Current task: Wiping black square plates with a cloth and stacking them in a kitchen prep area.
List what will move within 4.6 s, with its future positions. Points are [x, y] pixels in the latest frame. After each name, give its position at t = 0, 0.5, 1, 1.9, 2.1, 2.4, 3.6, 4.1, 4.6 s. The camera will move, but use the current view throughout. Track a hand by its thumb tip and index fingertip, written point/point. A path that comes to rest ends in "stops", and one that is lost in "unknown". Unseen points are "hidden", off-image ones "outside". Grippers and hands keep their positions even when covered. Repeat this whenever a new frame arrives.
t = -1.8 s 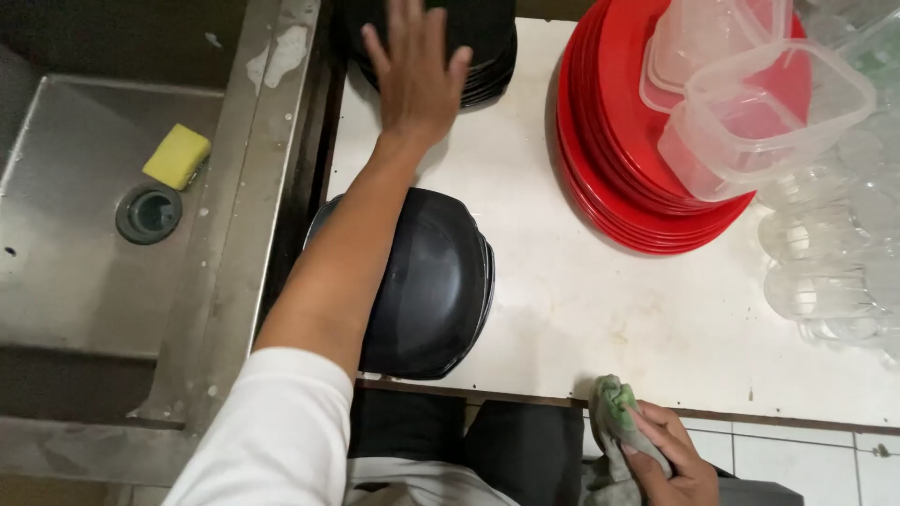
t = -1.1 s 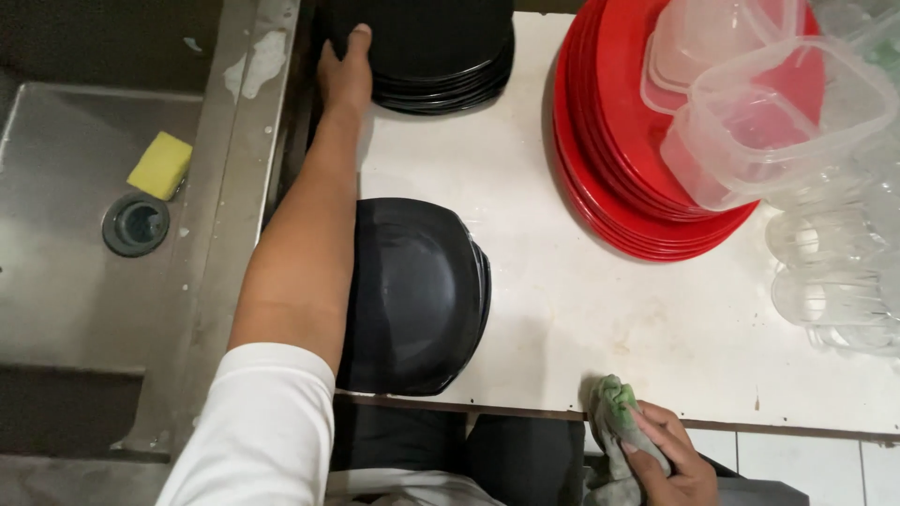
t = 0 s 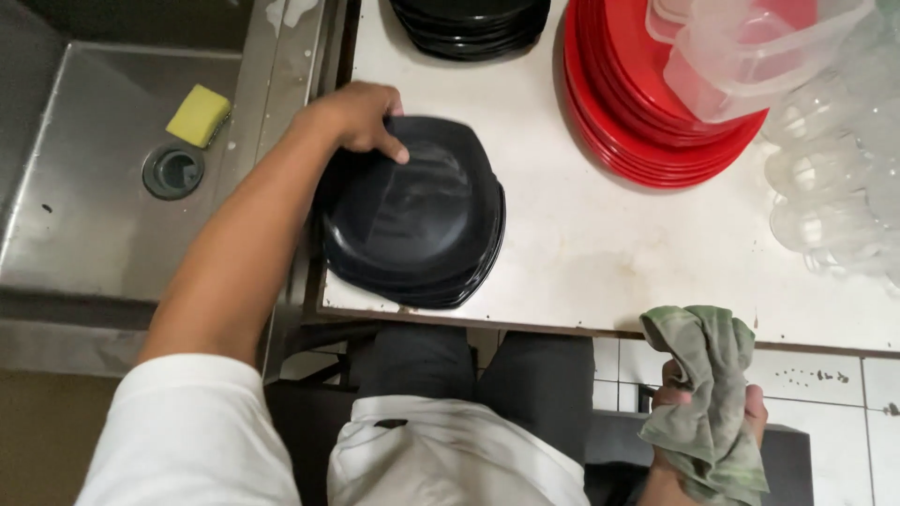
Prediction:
green-grey cloth: [706, 398] [742, 434] [732, 305] [655, 331] [618, 300] [631, 213] [651, 271] [703, 243] [710, 236]
black square plate: [406, 204] [457, 141] [672, 272] [646, 268] [647, 270] [645, 282] [640, 262] [632, 268] [638, 280]
left hand: [404, 162]/[395, 118] [455, 56]/[449, 76] [621, 207]/[632, 233] [582, 207]/[594, 237] [574, 215]/[577, 242] [567, 213]/[567, 235] [579, 227]/[589, 254] [580, 227]/[589, 256] [565, 235]/[583, 260]
right hand: [760, 388]/[712, 344] [806, 440]/[766, 387] [752, 286]/[785, 258] [656, 378]/[627, 348] [616, 341]/[596, 313] [629, 234]/[630, 205] [618, 304]/[619, 269] [676, 271]/[680, 235] [692, 264]/[694, 227]

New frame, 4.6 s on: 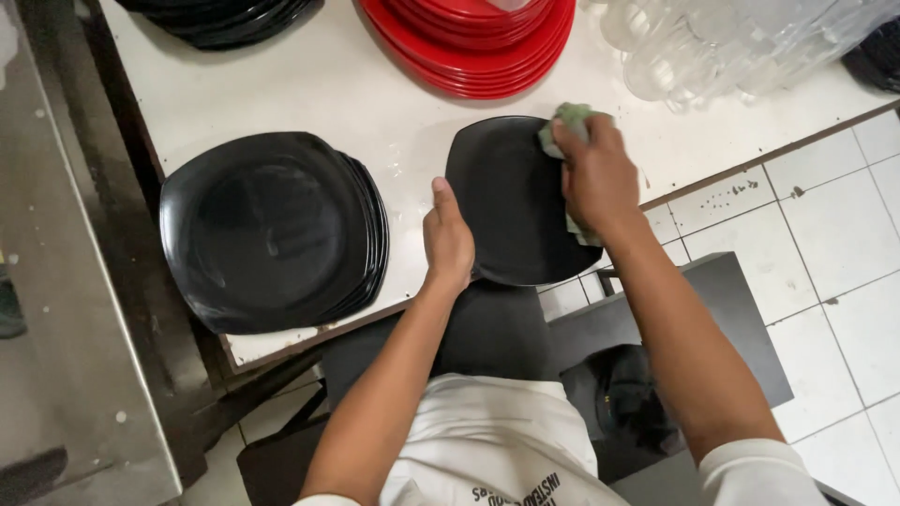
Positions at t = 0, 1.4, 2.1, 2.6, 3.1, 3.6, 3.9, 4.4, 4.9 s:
green-grey cloth: [565, 129] [471, 166] [733, 284] [663, 244] [633, 219] [504, 115] [466, 173] [550, 247] [599, 159]
black square plate: [523, 200] [517, 188] [591, 131] [561, 193] [531, 194] [529, 210] [532, 203] [532, 206] [523, 203]
left hand: [431, 192]/[466, 204] [425, 179]/[463, 193] [514, 195]/[536, 162] [512, 221]/[491, 156] [464, 181]/[470, 172] [460, 173]/[472, 172] [410, 166]/[469, 160] [455, 178]/[470, 180] [454, 179]/[469, 180]
right hand: [562, 163]/[548, 127] [478, 215]/[446, 196] [783, 265]/[759, 219] [667, 231]/[680, 193] [631, 191]/[637, 160] [506, 152]/[485, 131] [484, 225]/[451, 214] [567, 298]/[535, 284] [594, 191]/[577, 164]

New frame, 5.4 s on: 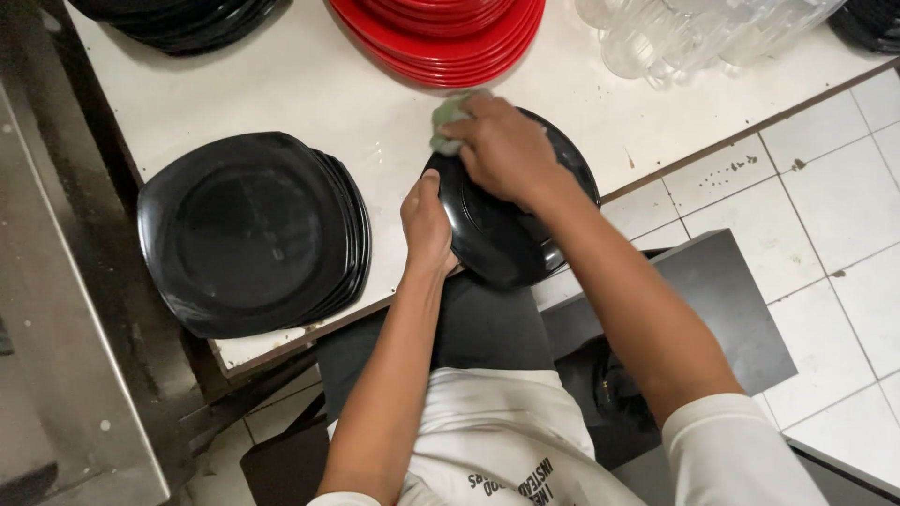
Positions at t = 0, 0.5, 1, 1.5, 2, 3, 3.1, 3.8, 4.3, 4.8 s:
green-grey cloth: [453, 121] [598, 136] [466, 147] [486, 169] [540, 227] [704, 278] [695, 280] [583, 141] [510, 225] [535, 136]
black square plate: [510, 198] [498, 197] [508, 205] [509, 205] [506, 203] [560, 177] [545, 177] [518, 159] [528, 152] [521, 156]
left hand: [432, 177]/[422, 207] [424, 185]/[438, 182] [423, 180]/[445, 179] [430, 171]/[442, 171] [414, 179]/[430, 177] [593, 222]/[589, 233] [573, 225]/[569, 236] [542, 258]/[455, 171] [500, 244]/[454, 174] [540, 254]/[446, 177]
right hand: [471, 145]/[442, 129] [580, 166]/[578, 150] [468, 200]/[449, 180] [499, 210]/[476, 195] [529, 268]/[512, 242] [723, 273]/[744, 229] [713, 274]/[728, 233] [576, 164]/[573, 131] [513, 260]/[496, 236] [535, 175]/[522, 156]

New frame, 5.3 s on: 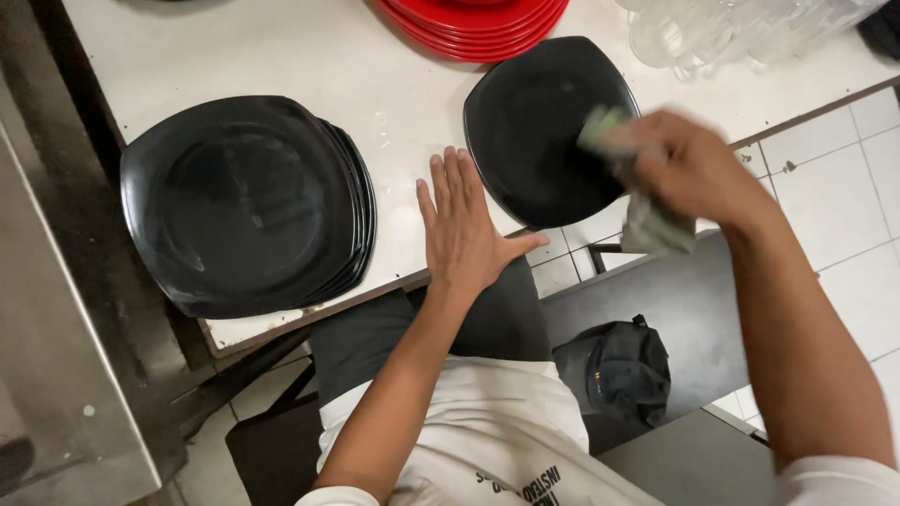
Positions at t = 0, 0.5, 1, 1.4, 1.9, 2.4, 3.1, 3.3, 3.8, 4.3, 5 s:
green-grey cloth: [633, 183] [509, 108] [570, 217] [521, 106] [560, 66] [623, 86] [564, 322] [621, 343] [574, 291] [569, 268] [606, 293]
black square plate: [550, 132] [548, 122] [568, 145] [571, 149] [571, 146] [583, 167] [527, 172] [357, 90] outside outside outside
left hand: [548, 239]/[460, 155] [543, 225]/[459, 152] [533, 235]/[472, 160] [486, 164]/[477, 173] [484, 170]/[487, 176] [500, 163]/[495, 187] [426, 172]/[423, 209] [187, 147]/[228, 192] outside outside [176, 139]/[153, 133]
right hand: [635, 156]/[600, 151] [508, 155]/[482, 127] [606, 238]/[563, 233] [526, 154]/[508, 144] [564, 115]/[541, 89] [624, 130]/[602, 103] [603, 342]/[555, 326] [639, 339]/[622, 307] [592, 300]/[580, 273] [590, 281]/[583, 248] [623, 282]/[615, 247]

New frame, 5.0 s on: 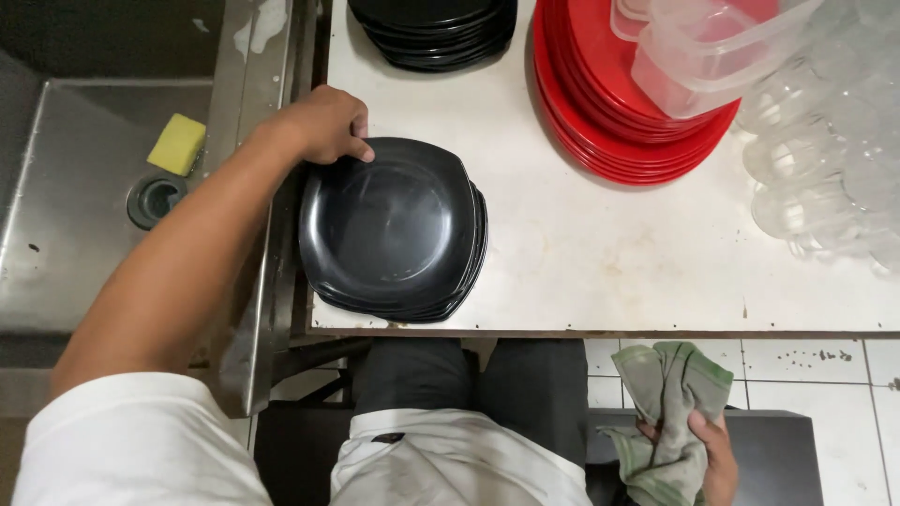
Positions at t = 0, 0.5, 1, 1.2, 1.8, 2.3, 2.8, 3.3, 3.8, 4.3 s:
green-grey cloth: [671, 419] [722, 443] [792, 346] [707, 290] [603, 257] [728, 321] [598, 232] [629, 329] [613, 219] [660, 324]
black square plate: [387, 222] [414, 161] [643, 245] [652, 267] [631, 276] [630, 277] [633, 276] [619, 269] [622, 289] [603, 269]
left hand: [370, 156]/[356, 147] [368, 75]/[371, 87] [576, 249]/[591, 240] [594, 242]/[588, 242] [553, 220]/[567, 230] [573, 218]/[570, 229] [564, 205]/[585, 229] [561, 223]/[562, 231] [568, 229]/[581, 255] [546, 234]/[557, 258]
right hand: [694, 414]/[692, 379] [770, 448]/[722, 378] [807, 331]/[816, 288] [721, 263]/[749, 246] [596, 301]/[578, 264] [746, 305]/[722, 270] [575, 275]/[562, 246] [648, 383]/[609, 352] [622, 268]/[597, 248] [634, 367]/[633, 340]

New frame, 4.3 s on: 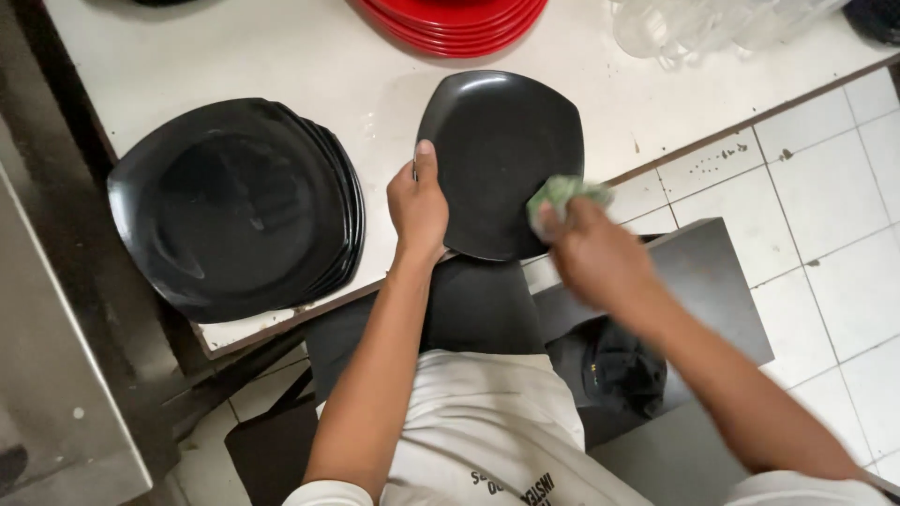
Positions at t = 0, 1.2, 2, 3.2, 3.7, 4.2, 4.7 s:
green-grey cloth: [564, 201] [533, 135] [512, 115] [549, 114] [534, 84] [475, 141] [458, 193]
black square plate: [499, 164] [500, 168] [491, 171] [489, 171] [494, 182] [494, 171] [489, 170]
left hand: [419, 154]/[444, 174] [418, 157]/[448, 173] [409, 148]/[425, 182] [405, 155]/[436, 167] [408, 158]/[437, 197] [398, 162]/[436, 178] [398, 156]/[434, 167]
right hand: [554, 253]/[545, 228] [545, 161]/[516, 122] [517, 153]/[499, 112] [529, 163]/[518, 127] [523, 122]/[512, 83] [497, 203]/[470, 171] [481, 251]/[438, 220]

